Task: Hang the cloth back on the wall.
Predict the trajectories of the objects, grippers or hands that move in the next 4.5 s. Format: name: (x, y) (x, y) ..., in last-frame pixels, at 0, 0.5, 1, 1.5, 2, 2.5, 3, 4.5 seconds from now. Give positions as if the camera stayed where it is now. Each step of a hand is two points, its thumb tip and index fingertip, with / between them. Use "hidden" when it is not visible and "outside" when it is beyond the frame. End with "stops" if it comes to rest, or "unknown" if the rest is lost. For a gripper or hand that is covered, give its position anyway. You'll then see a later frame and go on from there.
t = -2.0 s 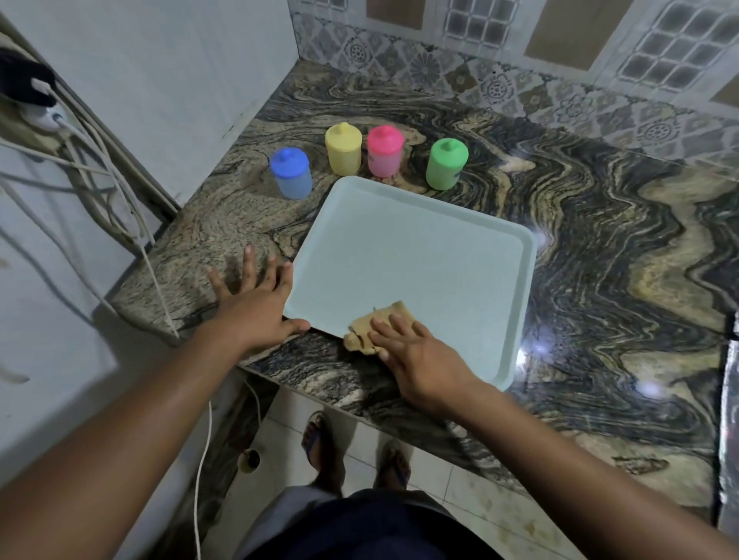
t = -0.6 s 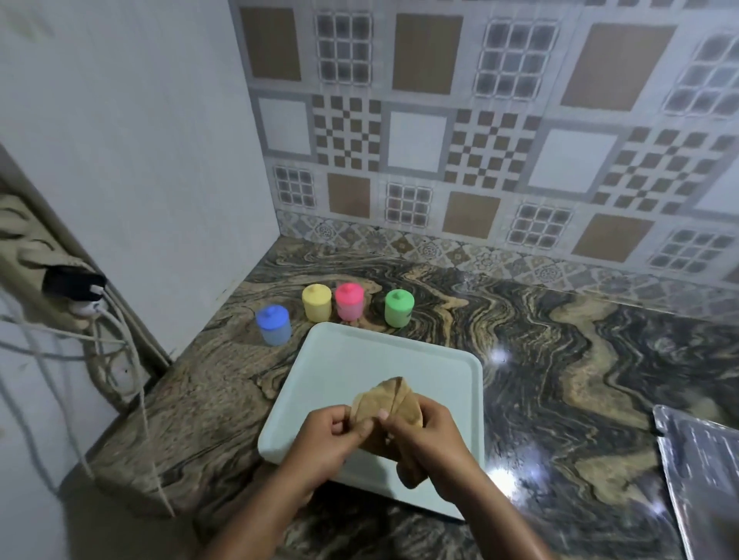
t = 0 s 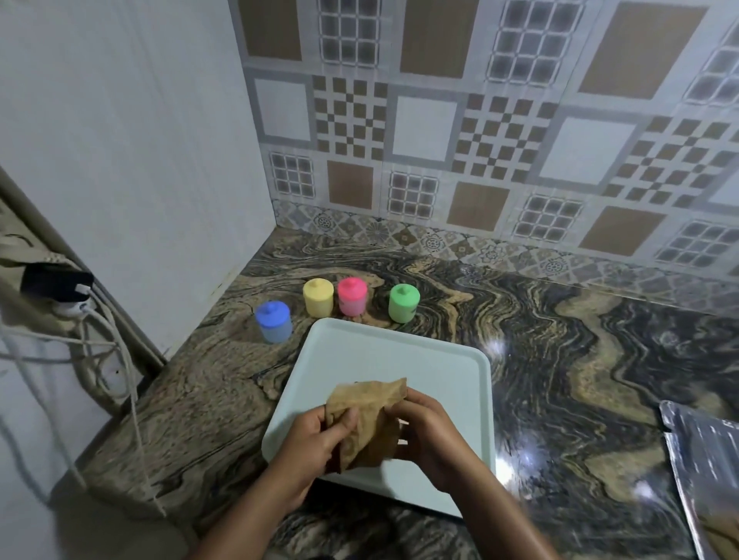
tan cloth: (367, 420) (351, 424) (347, 411) (312, 438) (330, 407) (199, 233) outside outside
left hand: (360, 410)/(366, 415) (321, 409)/(318, 405) (350, 393)/(366, 383) (315, 448)/(318, 435) (290, 410)/(296, 394) (126, 216)/(149, 204) outside outside
right hand: (382, 407)/(369, 404) (374, 414)/(371, 403) (381, 401)/(375, 336) (343, 410)/(337, 403) (363, 406)/(346, 386) (243, 191)/(215, 167) outside (52, 58)/(29, 59)

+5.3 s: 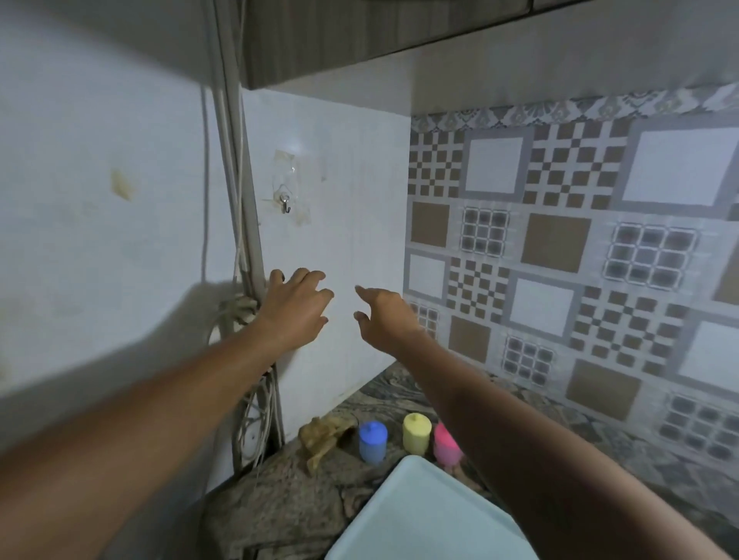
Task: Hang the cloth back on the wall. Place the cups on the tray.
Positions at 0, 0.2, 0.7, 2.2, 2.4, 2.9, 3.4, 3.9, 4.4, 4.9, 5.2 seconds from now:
tan cloth: (323, 438) (323, 438) (331, 423) (321, 310) (309, 271) (292, 227) (293, 238) (300, 232) (302, 232) (293, 244) (293, 244)
left hand: (327, 315)/(329, 291) (339, 334)/(342, 314) (324, 428)/(316, 429) (298, 289)/(309, 284) (271, 269)/(294, 255) (249, 249)/(260, 222) (259, 239)/(264, 234) (247, 258)/(261, 248) (271, 256)/(279, 238) (360, 311)/(365, 283) (385, 393)/(383, 361)
right hand: (358, 312)/(360, 284) (366, 336)/(366, 310) (353, 426)/(346, 418) (353, 297)/(344, 293) (340, 263)/(327, 255) (304, 225)/(299, 207) (309, 226)/(293, 224) (322, 251)/(306, 250) (329, 256)/(325, 237) (377, 332)/(378, 310) (413, 402)/(407, 392)

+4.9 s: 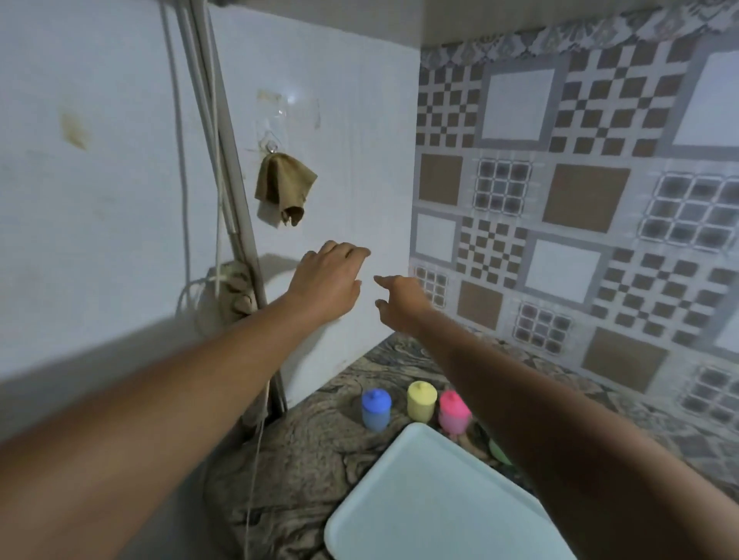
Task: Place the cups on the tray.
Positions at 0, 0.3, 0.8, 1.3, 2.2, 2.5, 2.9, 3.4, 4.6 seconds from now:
blue lidded cup: (375, 409) (375, 409) (386, 404) (385, 405) (424, 441) (421, 444) stops
yellow lidded cup: (421, 401) (421, 401) (416, 390) (417, 397) (445, 453) (441, 452) (442, 454) (453, 452) (453, 452)
green lidded cup: (498, 450) (498, 450) (498, 450) (498, 450) (498, 450) (498, 450) (498, 450) hidden (512, 433)
left hand: (359, 278)/(364, 247) (387, 365)/(386, 331) (398, 430)/(389, 385) (388, 421)/(389, 392) (424, 463)/(433, 427) (421, 469)/(430, 432) (422, 472)/(433, 426) (428, 412)/(422, 389) (452, 417)/(470, 392)
right hand: (379, 301)/(380, 277) (417, 373)/(411, 363) (417, 409)/(413, 384) (419, 410)/(417, 397) (448, 468)/(447, 441) (441, 470)/(441, 435) (439, 469)/(442, 426) (463, 426)/(483, 395) (499, 440)/(523, 415)

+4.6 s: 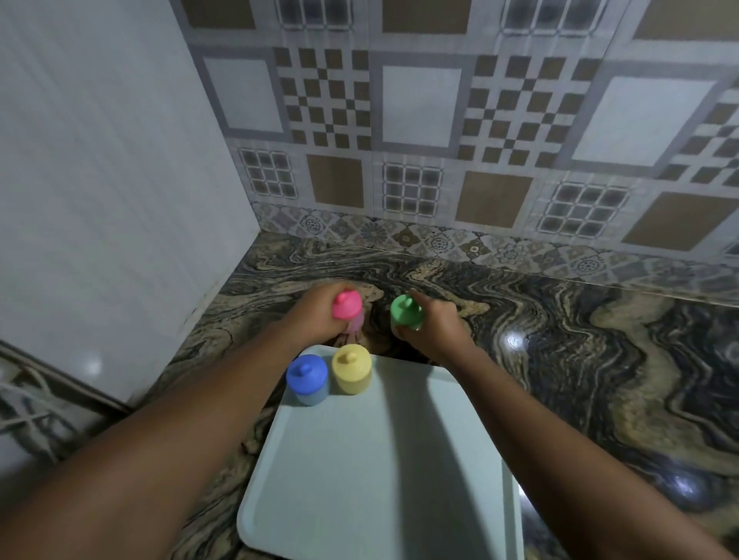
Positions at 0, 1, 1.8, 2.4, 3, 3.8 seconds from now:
pale green tray: (381, 468) (381, 468) (381, 468) (384, 464) (389, 438) (409, 312)
pink lidded cup: (348, 311) (416, 388) (412, 383) stops
green lidded cup: (405, 314) (451, 386) stops
left hand: (340, 324)/(352, 288) (425, 404)/(418, 364) (346, 396)/(325, 342) (272, 442)/(279, 422) (279, 412)/(282, 386) (323, 295)/(321, 278)
right hand: (394, 329)/(411, 290) (443, 405)/(457, 360) (493, 454)/(518, 403) (511, 514)/(510, 479) (516, 481)/(512, 436) (514, 328)/(509, 303)

